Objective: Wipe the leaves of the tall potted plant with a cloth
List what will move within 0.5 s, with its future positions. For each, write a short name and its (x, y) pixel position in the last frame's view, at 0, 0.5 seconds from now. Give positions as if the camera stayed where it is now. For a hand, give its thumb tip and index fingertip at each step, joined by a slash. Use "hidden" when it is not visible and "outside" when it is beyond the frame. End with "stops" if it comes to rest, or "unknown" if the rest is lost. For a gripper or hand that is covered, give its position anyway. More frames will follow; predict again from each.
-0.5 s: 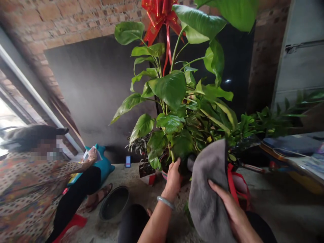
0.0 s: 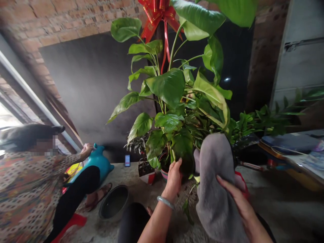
gray cloth: (217, 186) (209, 180)
right hand: (213, 178)/(207, 178) (205, 176)/(200, 176)

